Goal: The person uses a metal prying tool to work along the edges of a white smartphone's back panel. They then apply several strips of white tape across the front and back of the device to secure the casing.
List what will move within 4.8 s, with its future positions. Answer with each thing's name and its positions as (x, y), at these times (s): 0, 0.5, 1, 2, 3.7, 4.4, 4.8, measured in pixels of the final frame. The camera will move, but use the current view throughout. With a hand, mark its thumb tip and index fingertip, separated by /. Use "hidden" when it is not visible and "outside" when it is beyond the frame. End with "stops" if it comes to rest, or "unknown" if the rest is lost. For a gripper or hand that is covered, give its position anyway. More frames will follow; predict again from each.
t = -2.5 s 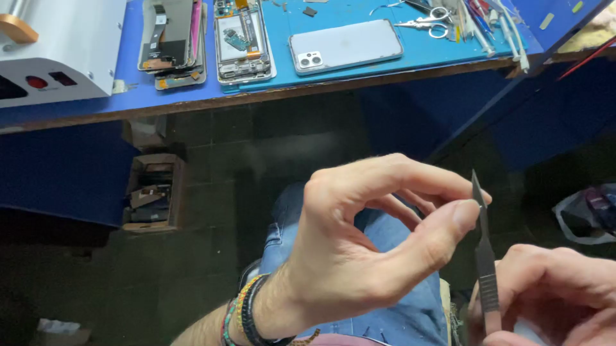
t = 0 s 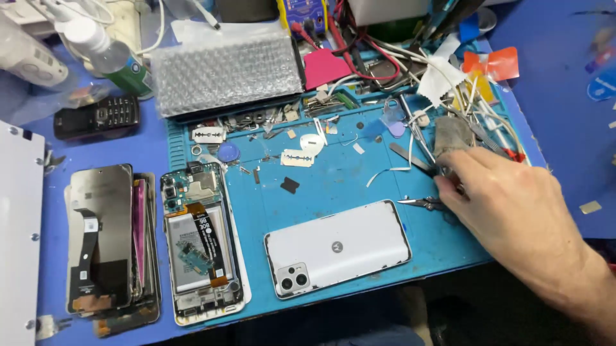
silver scalpel with ribbed handle: (424, 144) (432, 191) stops
dark metal scalpel prying tool: hidden hidden (443, 137) (482, 144) (502, 172) stops
right hand: (447, 185)/(453, 168) (451, 111)/(434, 95) (462, 129)/(460, 123) (497, 170)/(520, 154) unknown

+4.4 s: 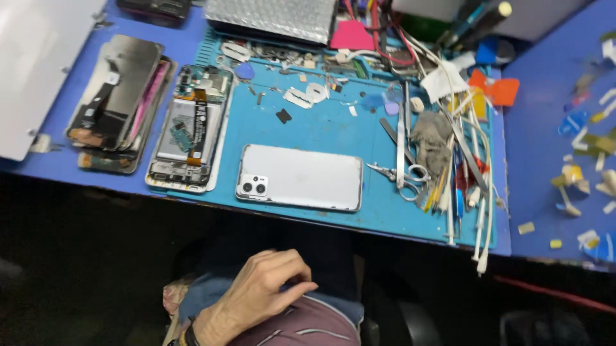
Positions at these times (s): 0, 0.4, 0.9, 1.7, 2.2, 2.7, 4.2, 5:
dark metal scalpel prying tool: (466, 154) (466, 154) (466, 154) (462, 147) (396, 232) (385, 223) hidden (372, 212)
left hand: (311, 285)/(304, 283) (296, 262)/(309, 252) (341, 231)/(357, 207) (336, 236)/(355, 218) (335, 221)/(361, 196) (347, 211)/(365, 191) (341, 221)/(358, 217) (342, 216)/(354, 213)
right hand: (582, 336)/(577, 327) (480, 332)/(475, 345) (513, 182)/(514, 159) (480, 161)/(480, 153) (413, 260)/(409, 234) (407, 251)/(400, 231) (424, 250)/(413, 242) (422, 245)/(381, 210)

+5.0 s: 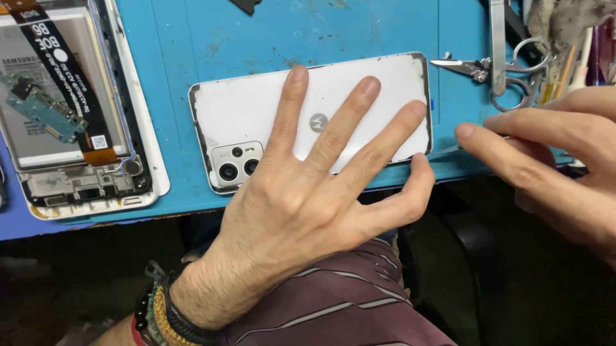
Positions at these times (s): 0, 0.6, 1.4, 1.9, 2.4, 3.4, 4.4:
dark metal scalpel prying tool: (454, 149) (447, 152) (456, 147) hidden hidden (507, 122) (516, 134)
left hand: (393, 155)/(421, 155) (400, 150)/(427, 151) (394, 155)/(419, 157) (396, 154)/(429, 155) (368, 149)/(425, 158) (361, 147)/(414, 140) (376, 147)/(415, 140)
right hand: (525, 180)/(460, 134) (493, 164)/(449, 144) (511, 148)/(460, 137) unknown

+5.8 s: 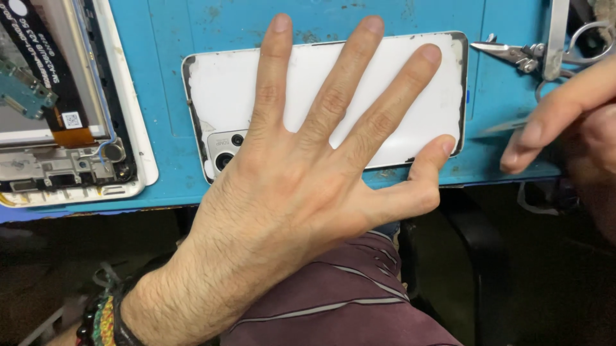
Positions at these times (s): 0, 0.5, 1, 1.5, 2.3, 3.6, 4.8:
dark metal scalpel prying tool: (510, 126) (489, 144) (488, 132) (493, 138) (493, 144) stops
right hand: (601, 100)/(530, 132) (575, 113)/(519, 132) (549, 106)/(527, 133) (557, 109)/(526, 136) (579, 103)/(526, 143) (559, 124)/(527, 148) (532, 123)/(523, 146)

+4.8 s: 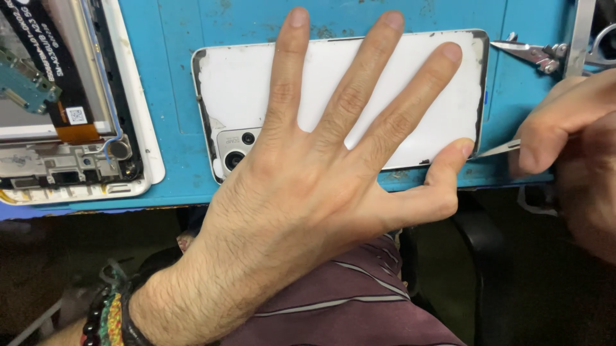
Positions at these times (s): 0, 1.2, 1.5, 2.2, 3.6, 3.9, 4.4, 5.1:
dark metal scalpel prying tool: (506, 147) (511, 146) (517, 140) (516, 137) (517, 143) (516, 145) (522, 140) (552, 145)
left hand: (400, 131)/(455, 136) (396, 131)/(455, 137) (415, 131)/(450, 140) (422, 125)/(456, 129) (427, 131)/(457, 133) (426, 127)/(459, 133) (431, 133)/(455, 135) (429, 134)/(470, 139)
right hand: (546, 122)/(535, 146) (595, 116)/(546, 155) (549, 130)/(549, 147) (558, 122)/(549, 142) (553, 139)/(549, 149) (542, 138)/(546, 152) (524, 169)/(560, 176) (582, 178)/(571, 172)

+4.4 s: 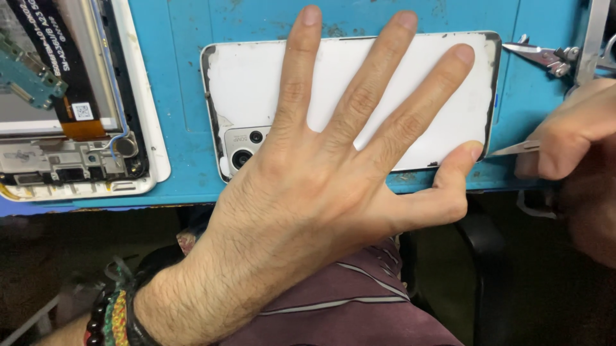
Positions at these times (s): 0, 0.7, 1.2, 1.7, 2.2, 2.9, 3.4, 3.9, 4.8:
dark metal scalpel prying tool: (524, 147) (554, 154) outside outside outside stops
left hand: (436, 138)/(462, 140) (434, 139)/(476, 144) (411, 221)/(512, 214) (378, 203)/(524, 193) (418, 221)/(491, 200) (394, 224)/(479, 199) (392, 229)/(471, 211) (397, 233)/(474, 215) (397, 243)/(483, 219)
right hand: (525, 176)/(560, 183) (581, 185)/(570, 180) outside outside (505, 197)/(534, 155) (434, 213)/(454, 171) (459, 220)/(495, 161) (467, 215)/(495, 163) (475, 272)/(508, 202)

